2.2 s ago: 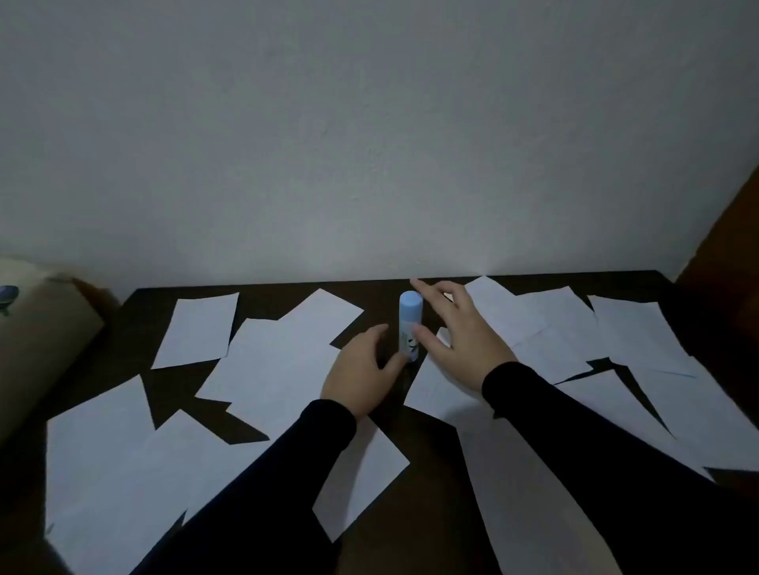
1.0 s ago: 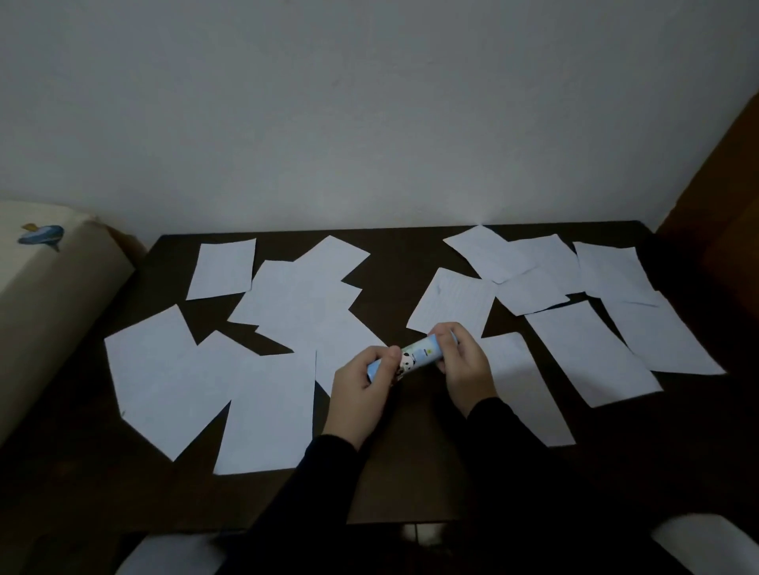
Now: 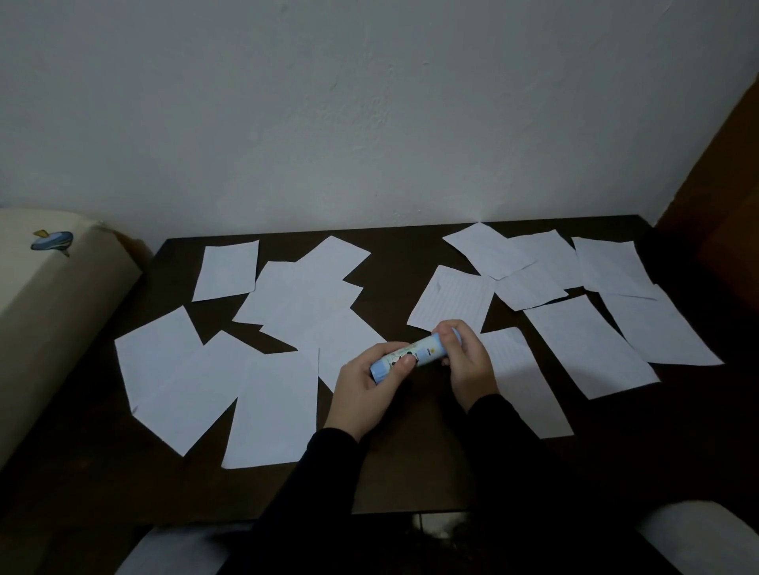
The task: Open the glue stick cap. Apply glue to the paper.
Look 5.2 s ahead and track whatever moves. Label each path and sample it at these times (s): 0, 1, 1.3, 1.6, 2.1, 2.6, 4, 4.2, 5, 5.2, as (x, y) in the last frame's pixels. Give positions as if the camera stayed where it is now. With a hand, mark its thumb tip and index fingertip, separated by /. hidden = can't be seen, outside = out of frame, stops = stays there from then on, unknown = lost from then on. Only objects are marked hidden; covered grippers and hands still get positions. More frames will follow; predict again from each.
glue stick with panda label: (406, 358) (398, 353) (392, 343) (376, 325) (365, 322) (365, 322) (431, 336) stops
blue glue stick cap: (447, 339) (474, 326) (456, 330) (430, 324) (403, 302) (391, 297) stops
left hand: (411, 353)/(411, 345) (383, 339)/(393, 349) (378, 337)/(390, 340) (363, 333)/(374, 325) (352, 332)/(364, 322) (351, 330)/(363, 322) (414, 360)/(405, 360) (411, 353)/(402, 361) (402, 345)/(413, 375) (417, 362)/(405, 358)
right hand: (440, 326)/(431, 332) (469, 315)/(459, 314) (451, 321)/(442, 320) (420, 324)/(427, 306) (389, 307)/(396, 290) (394, 293)/(397, 287) (442, 324)/(430, 315) stops

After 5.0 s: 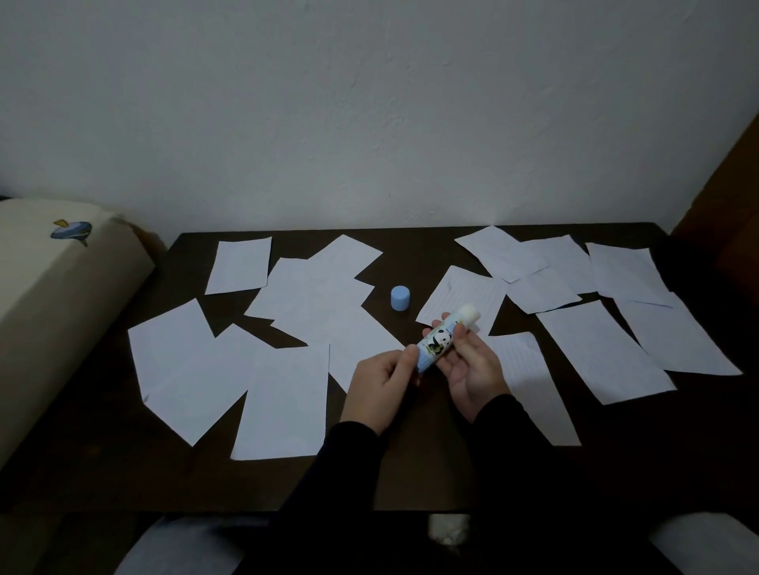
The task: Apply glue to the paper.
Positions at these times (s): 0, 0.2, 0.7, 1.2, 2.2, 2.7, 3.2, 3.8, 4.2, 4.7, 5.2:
glue stick with panda label: (444, 337) (443, 336) (444, 335) (444, 334) (445, 336) (447, 334) (448, 331) (448, 333) (447, 332) (447, 333) (424, 337)
left hand: (415, 343)/(425, 374) (429, 360)/(417, 356) (428, 358)/(417, 352) (425, 357)/(415, 353) (413, 344)/(420, 358) (414, 341)/(424, 364) (425, 352)/(413, 338) (417, 345)/(419, 347) (423, 355)/(418, 346) (416, 346)/(420, 350) (422, 353)/(415, 340)
right hand: (455, 324)/(442, 316) (454, 324)/(443, 314) (455, 324)/(445, 313) (454, 324)/(443, 314) (454, 324)/(444, 314) (457, 324)/(447, 314) (457, 323)/(449, 313) (457, 324)/(447, 314) (455, 324)/(445, 314) (457, 323)/(447, 314) (437, 326)/(431, 317)

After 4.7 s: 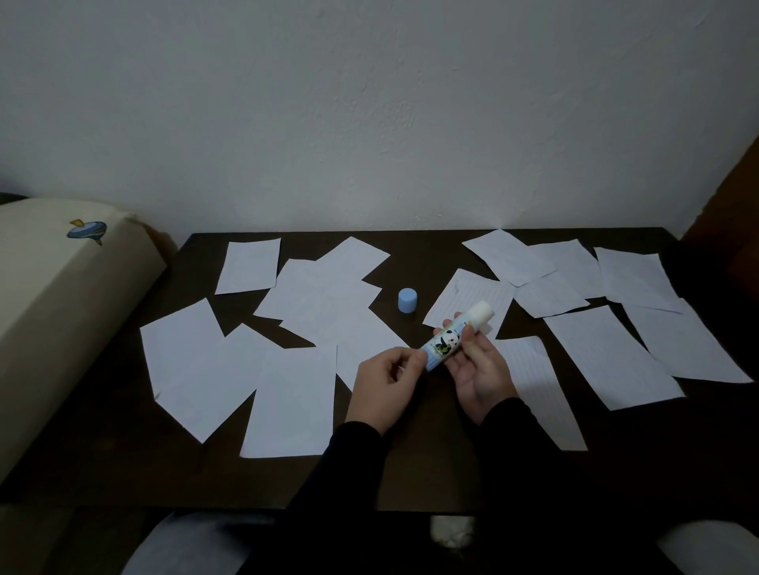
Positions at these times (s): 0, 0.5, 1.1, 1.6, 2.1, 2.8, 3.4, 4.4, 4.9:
glue stick with panda label: (454, 336) (431, 340) (324, 320) (295, 351) (320, 355) (377, 342) (429, 382) (385, 375) (351, 361)
plain white paper sheet: (368, 343) (368, 343) (373, 365) (370, 366) (402, 380) (415, 386) (401, 383) stops
left hand: (423, 348)/(427, 353) (429, 355)/(422, 343) (366, 335)/(347, 322) (326, 375)/(296, 359) (325, 371)/(299, 359) (369, 331)/(369, 329) (443, 403)/(425, 357) (399, 392)/(380, 339) (365, 375)/(334, 335)
right hand: (464, 326)/(454, 317) (444, 329)/(438, 320) (384, 378)/(379, 358) (397, 380)/(392, 355) (450, 389)/(424, 370) (446, 403)/(444, 363) (444, 411)/(444, 361) stops

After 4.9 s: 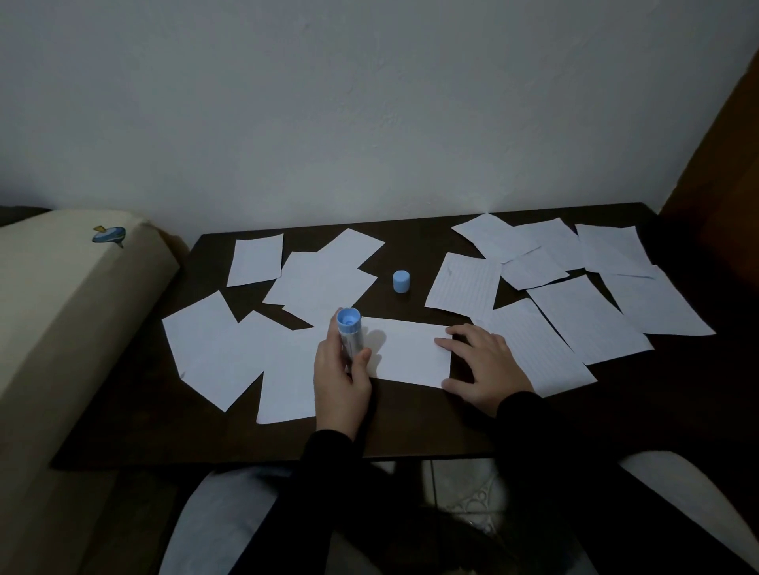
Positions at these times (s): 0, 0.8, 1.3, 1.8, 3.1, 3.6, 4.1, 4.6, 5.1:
glue stick with panda label: (351, 334) (319, 340) (413, 302) (424, 297) (345, 328) (354, 328) (407, 341) (409, 349) (382, 341)
plain white paper sheet: (401, 352) (401, 353) (396, 353) (396, 353) (410, 335) (412, 351) stops
left hand: (364, 346)/(335, 312) (339, 335)/(297, 327) (433, 314)/(404, 284) (432, 318)/(421, 282) (366, 327)/(332, 314) (380, 326)/(347, 314) (432, 359)/(405, 324) (427, 364)/(408, 325) (398, 348)/(373, 316)
right hand: (436, 376)/(435, 333) (436, 376)/(435, 333) (435, 369)/(435, 333) (435, 372)/(436, 337) (448, 357)/(437, 332) (444, 362)/(430, 338) (437, 370)/(432, 339) stops

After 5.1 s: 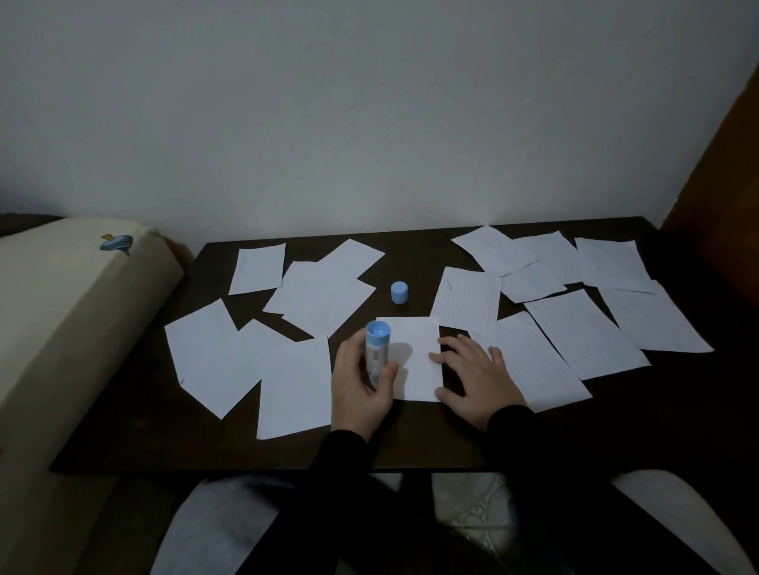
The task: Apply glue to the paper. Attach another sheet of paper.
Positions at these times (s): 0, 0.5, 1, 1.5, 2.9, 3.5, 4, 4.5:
glue stick with panda label: (377, 352) (321, 349) (360, 330) (429, 307) (332, 323) (338, 323) stops
plain white paper sheet: (407, 358) (405, 357) (406, 372) (401, 373) (406, 378) (411, 373) (409, 374) (415, 382)
left hand: (393, 360)/(369, 327) (335, 337)/(292, 334) (385, 334)/(350, 316) (447, 319)/(430, 298) (344, 335)/(316, 307) (351, 327)/(331, 316) (378, 355)/(365, 348) (392, 377)/(378, 352)
right hand: (432, 383)/(429, 350) (428, 387)/(429, 352) (432, 375)/(435, 345) (433, 375)/(436, 350) (434, 371)/(435, 343) (434, 371)/(439, 341) (435, 374)/(446, 348) (496, 356)/(489, 336)

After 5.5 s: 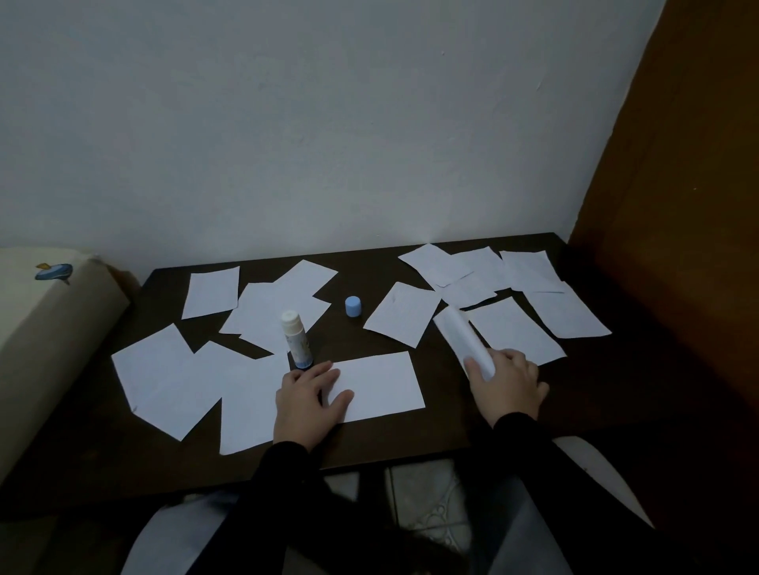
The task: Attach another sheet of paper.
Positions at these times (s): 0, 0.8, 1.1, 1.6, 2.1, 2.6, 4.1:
plain white paper sheet: (372, 387) (366, 407) (366, 407) (366, 407) (366, 407) hidden hidden
lined white paper sheet: (466, 344) (356, 364) (353, 364) (367, 377) stops
left hand: (349, 383)/(336, 364) (327, 372)/(325, 375) (320, 376)/(319, 372) (327, 377)/(316, 403) (333, 380)/(322, 404) (335, 379)/(325, 402) (355, 380)/(334, 358)
right hand: (470, 356)/(487, 351) (368, 378)/(365, 339) (385, 357)/(399, 341) (402, 363)/(407, 354) (406, 368)/(408, 354) (408, 367)/(409, 353) (369, 385)/(386, 350)

